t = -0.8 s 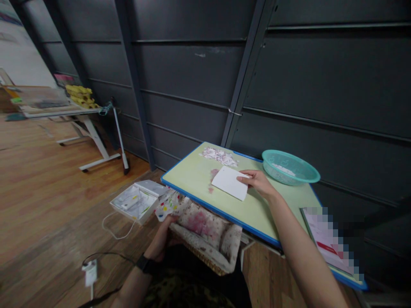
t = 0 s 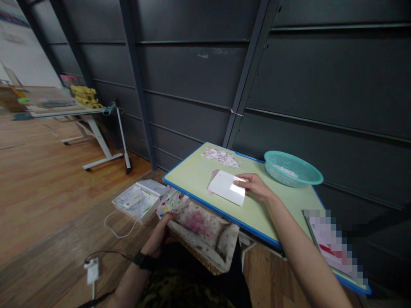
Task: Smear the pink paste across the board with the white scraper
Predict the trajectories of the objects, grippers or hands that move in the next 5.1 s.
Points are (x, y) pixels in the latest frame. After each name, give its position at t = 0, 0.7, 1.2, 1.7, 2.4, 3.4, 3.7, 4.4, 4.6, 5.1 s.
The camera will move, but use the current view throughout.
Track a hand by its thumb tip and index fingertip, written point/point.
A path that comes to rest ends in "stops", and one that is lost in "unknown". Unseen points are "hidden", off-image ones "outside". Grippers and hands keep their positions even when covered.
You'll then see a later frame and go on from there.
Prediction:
white plastic scraper: (227, 187) (228, 187) (232, 183) (233, 184) (227, 188) (224, 194) (234, 178) (232, 182) (233, 184) (236, 180)
right hand: (233, 184)/(232, 181) (233, 184)/(231, 181) (237, 180)/(235, 177) (238, 180)/(236, 177) (232, 184)/(230, 180) (230, 187)/(226, 183) (241, 171)/(239, 170) (237, 175)/(235, 174) (239, 176)/(237, 175) (243, 173)/(240, 173)

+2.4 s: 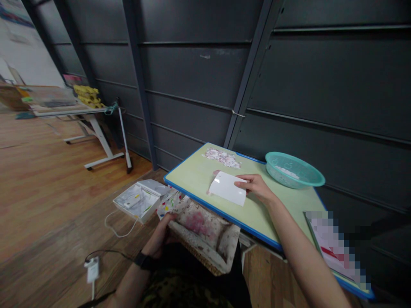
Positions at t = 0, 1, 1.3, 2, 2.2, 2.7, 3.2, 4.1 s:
white plastic scraper: (228, 188) (224, 194) (235, 179) (233, 183) (234, 185) (237, 181) (230, 182) (222, 189)
right hand: (233, 184)/(230, 181) (231, 188)/(227, 184) (242, 172)/(240, 171) (238, 176)/(236, 175) (240, 177)/(238, 176) (244, 174)/(241, 173) (235, 175)/(233, 174) (228, 183)/(225, 182)

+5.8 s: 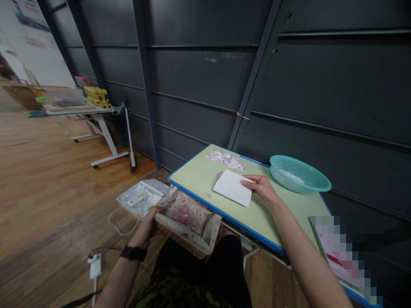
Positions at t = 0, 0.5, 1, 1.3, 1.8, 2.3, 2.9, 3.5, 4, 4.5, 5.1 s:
white plastic scraper: (233, 187) (226, 200) (247, 174) (239, 182) (235, 179) (235, 182) (234, 184) (238, 187) (237, 189) (229, 191) (231, 181)
fabric-lined wicker basket: (188, 222) (198, 228) (201, 230) stops
left hand: (163, 206)/(163, 211) (174, 211)/(175, 215) unknown
right hand: (240, 184)/(238, 181) (231, 194)/(227, 190) (254, 169)/(253, 169) (246, 175)/(245, 175) (242, 174)/(240, 174) (242, 176)/(240, 175) (241, 177)/(239, 178) (244, 178)/(242, 178) (242, 182)/(241, 182) (234, 187)/(233, 188) (241, 177)/(237, 178)

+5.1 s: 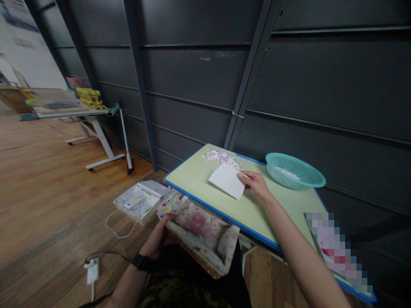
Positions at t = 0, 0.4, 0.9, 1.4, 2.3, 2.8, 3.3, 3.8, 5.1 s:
white plastic scraper: (227, 181) (230, 177) (231, 178) (230, 178) (232, 180) (226, 187) (221, 195) (240, 178) (239, 175)
right hand: (236, 176)/(234, 177) (239, 173)/(237, 172) (239, 174)/(236, 174) (236, 175)/(233, 175) (239, 175)/(235, 176) (230, 180)/(230, 183) (225, 189)/(225, 192) (248, 169)/(246, 173) (247, 171)/(244, 172)

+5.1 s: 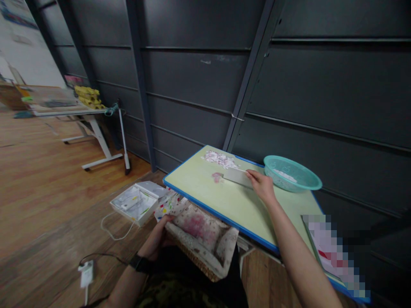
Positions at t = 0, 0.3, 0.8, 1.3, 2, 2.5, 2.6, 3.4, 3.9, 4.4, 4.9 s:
white plastic scraper: (238, 177) (241, 179) (243, 185) (243, 185) (233, 189) (243, 183) (244, 185) (234, 189) (225, 195) (222, 199) (222, 191)
right hand: (246, 173)/(242, 174) (248, 172)/(245, 175) (250, 175)/(247, 179) (248, 174)/(247, 179) (239, 181)/(239, 184) (248, 176)/(250, 180) (247, 178)/(250, 181) (238, 184)/(241, 186) (229, 190)/(233, 191) (227, 192)/(229, 193) (230, 183)/(230, 186)

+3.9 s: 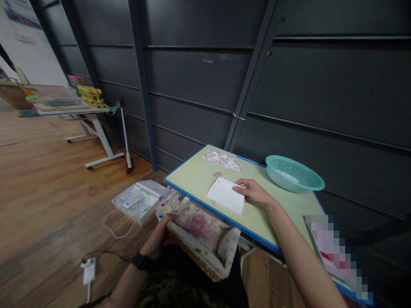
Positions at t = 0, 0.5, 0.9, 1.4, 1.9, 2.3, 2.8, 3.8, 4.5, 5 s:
white plastic scraper: (227, 195) (224, 198) (224, 190) (242, 181) (237, 185) (236, 183) (238, 185) (236, 186) (225, 182) (231, 180)
right hand: (231, 189)/(234, 191) (228, 192)/(231, 193) (232, 183)/(231, 185) (249, 175)/(247, 179) (243, 177)/(242, 181) (243, 176)/(241, 179) (245, 177)/(242, 180) (244, 178)/(241, 179) (233, 178)/(230, 181) (239, 176)/(237, 178)

